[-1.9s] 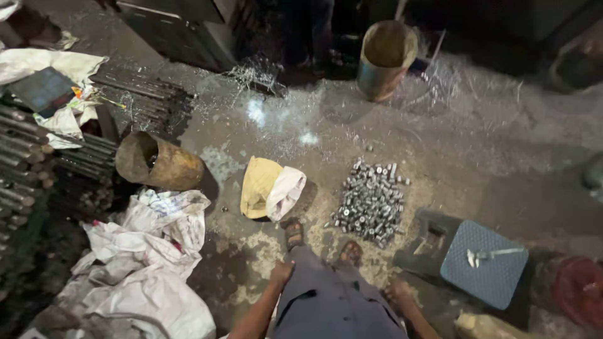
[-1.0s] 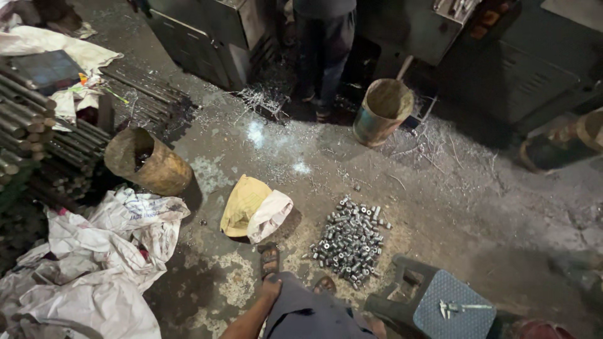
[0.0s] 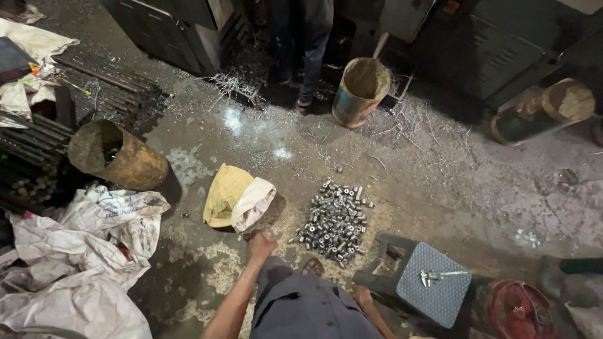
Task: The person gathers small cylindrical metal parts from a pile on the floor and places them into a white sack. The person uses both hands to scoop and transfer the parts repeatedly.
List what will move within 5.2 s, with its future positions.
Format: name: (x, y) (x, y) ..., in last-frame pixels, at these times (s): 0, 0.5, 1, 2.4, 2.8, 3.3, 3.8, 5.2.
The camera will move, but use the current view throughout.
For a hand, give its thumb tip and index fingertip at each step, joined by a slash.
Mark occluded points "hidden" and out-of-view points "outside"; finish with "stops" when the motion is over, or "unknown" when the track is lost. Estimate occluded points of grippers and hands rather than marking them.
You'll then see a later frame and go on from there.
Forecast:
handful of steel bushings: hidden hidden hidden hidden hidden hidden (287, 236) (271, 191)
handful of steel bushings: hidden hidden hidden hidden hidden hidden (335, 259) (292, 208)
left hand: (285, 240)/(274, 242) (270, 262)/(263, 263) (244, 270)/(237, 271) (293, 194)/(289, 181) (300, 243)/(298, 223) (288, 233)/(299, 227) (292, 235)/(297, 226) (276, 190)/(272, 187)
right hand: (335, 280)/(339, 275) (319, 274)/(322, 277) (304, 300)/(301, 305) (306, 237)/(307, 230) (332, 278)/(342, 267) (327, 256)/(345, 248) (327, 260)/(338, 250) (292, 212)/(298, 205)

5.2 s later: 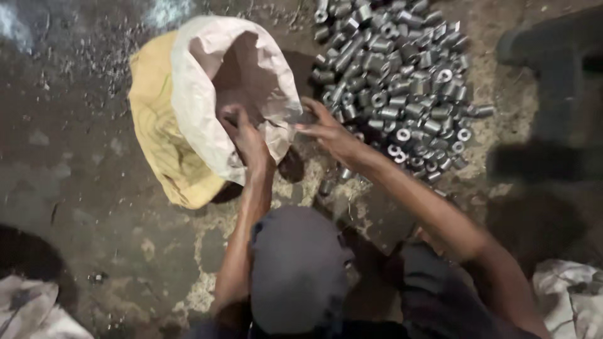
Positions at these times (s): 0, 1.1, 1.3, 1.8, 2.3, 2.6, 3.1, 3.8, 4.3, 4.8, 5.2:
handful of steel bushings: hidden (346, 185) (348, 187) (337, 154) (340, 149) (255, 161) hidden hidden hidden hidden hidden
handful of steel bushings: hidden hidden (448, 166) (451, 167) (462, 174) (429, 165) hidden hidden hidden hidden hidden
handful of steel bushings: hidden hidden hidden hidden hidden hidden hidden (342, 158) (333, 150) (307, 186) (240, 140)
handful of steel bushings: hidden hidden hidden hidden hidden hidden hidden (428, 174) (425, 178) (442, 192) (388, 113)
left hand: (238, 106)/(226, 105) (337, 195)/(359, 177) (332, 195)/(358, 183) (358, 147)/(350, 149) (354, 149)/(352, 143) (272, 155)/(269, 154) (324, 151)/(299, 135) (349, 163)/(333, 136) (340, 156)/(326, 135) (305, 176)/(301, 166) (204, 146)/(190, 140)
right hand: (311, 130)/(312, 105) (425, 180)/(449, 151) (431, 176)/(452, 153) (432, 174)/(451, 151) (447, 176)/(459, 162) (415, 165)/(427, 148) (415, 176)/(452, 142) (413, 183)/(440, 164) (414, 189)/(440, 165) (462, 186)/(446, 170) (385, 113)/(392, 94)

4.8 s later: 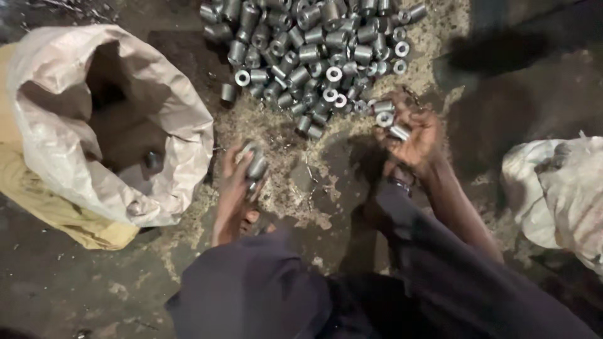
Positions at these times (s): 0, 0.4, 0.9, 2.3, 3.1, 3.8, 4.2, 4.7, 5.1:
handful of steel bushings: (253, 165) (155, 144) hidden hidden hidden hidden hidden hidden hidden
handful of steel bushings: (389, 121) (296, 57) hidden hidden hidden hidden hidden hidden hidden
handful of steel bushings: hidden hidden (243, 98) (237, 147) hidden hidden hidden hidden hidden
handful of steel bushings: hidden hidden hidden hidden hidden (261, 84) (257, 84) (210, 174) (154, 169)
handful of steel bushings: hidden hidden hidden hidden hidden (331, 102) (332, 105) (351, 116) hidden
left hand: (246, 156)/(239, 146) (113, 168)/(95, 167) (253, 94)/(226, 89) (226, 139)/(228, 134) (284, 86)/(260, 45) (265, 103)/(281, 77) (261, 101)/(279, 74) (226, 178)/(208, 157) (175, 168)/(146, 146)
right hand: (406, 108)/(387, 96) (292, 59)/(293, 32) (350, 115)/(372, 76) (363, 101)/(372, 88) (306, 111)/(325, 67) (335, 113)/(322, 101) (323, 117)/(328, 91) (345, 90)/(336, 86) (296, 125)/(298, 102)

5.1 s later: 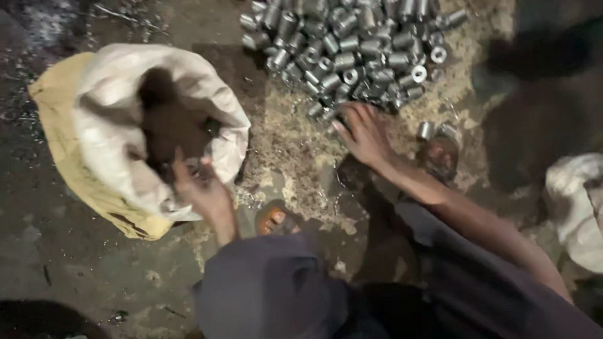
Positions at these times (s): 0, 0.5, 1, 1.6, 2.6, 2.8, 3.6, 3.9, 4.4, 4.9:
handful of steel bushings: hidden (357, 122) (351, 138) (390, 138) hidden hidden hidden hidden hidden hidden
handful of steel bushings: hidden (317, 107) (314, 112) (335, 129) hidden hidden hidden hidden hidden hidden
handful of steel bushings: hidden hidden hidden hidden hidden hidden (330, 123) (328, 123) (175, 172) hidden
handful of steel bushings: hidden hidden hidden hidden hidden (435, 132) (429, 133) (390, 169) (243, 157) hidden
left hand: (211, 168)/(188, 146) (321, 124)/(323, 94) (313, 123)/(322, 103) (342, 140)/(337, 120) (255, 130)/(214, 127) (358, 168)/(352, 147) (342, 122)/(321, 112) (336, 131)/(321, 124) (175, 175)/(183, 167) (280, 95)/(268, 44)
right hand: (327, 130)/(330, 108) (346, 144)/(346, 125) (350, 156)/(354, 125) (401, 136)/(379, 121) (366, 110)/(365, 98) (421, 128)/(439, 107) (418, 141)/(417, 128) (394, 174)/(389, 162) (279, 160)/(275, 129) (408, 107)/(419, 41)

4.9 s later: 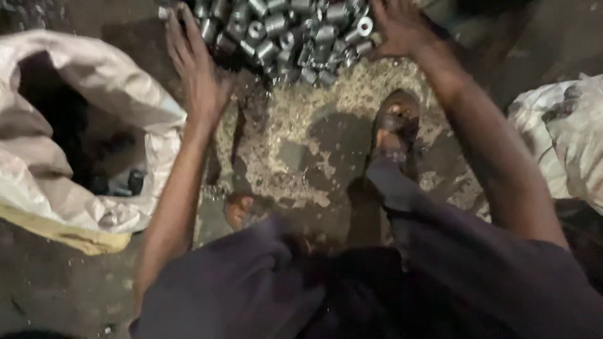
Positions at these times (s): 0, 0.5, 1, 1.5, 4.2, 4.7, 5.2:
handful of steel bushings: hidden hidden hidden hidden outside (386, 3) (391, 21)
left hand: (219, 69)/(184, 8) (177, 45)/outside (179, 57)/outside (173, 36)/outside unknown
right hand: (363, 62)/outside (351, 64)/outside (354, 76)/(365, 31) (368, 47)/(385, 25) (360, 22)/outside (357, 32)/outside (367, 46)/(382, 4)

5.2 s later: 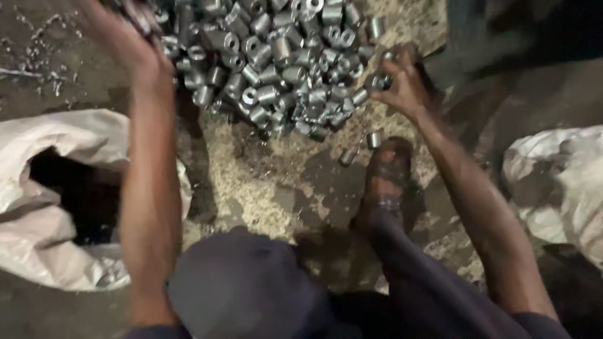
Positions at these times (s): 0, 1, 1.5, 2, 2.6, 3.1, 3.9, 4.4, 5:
handful of steel bushings: (385, 73) (370, 95) (371, 92) (394, 109) (368, 141) (378, 155) hidden hidden hidden
handful of steel bushings: hidden hidden hidden hidden (162, 77) (205, 165) hidden hidden hidden
right hand: (363, 96)/(377, 56) (344, 104)/(357, 75) (370, 104)/(357, 89) (376, 113)/(379, 98) (349, 160)/(359, 152) (384, 134)/(371, 137) (330, 123)/(354, 67) (314, 124)/(339, 78) (320, 129)/(338, 92)

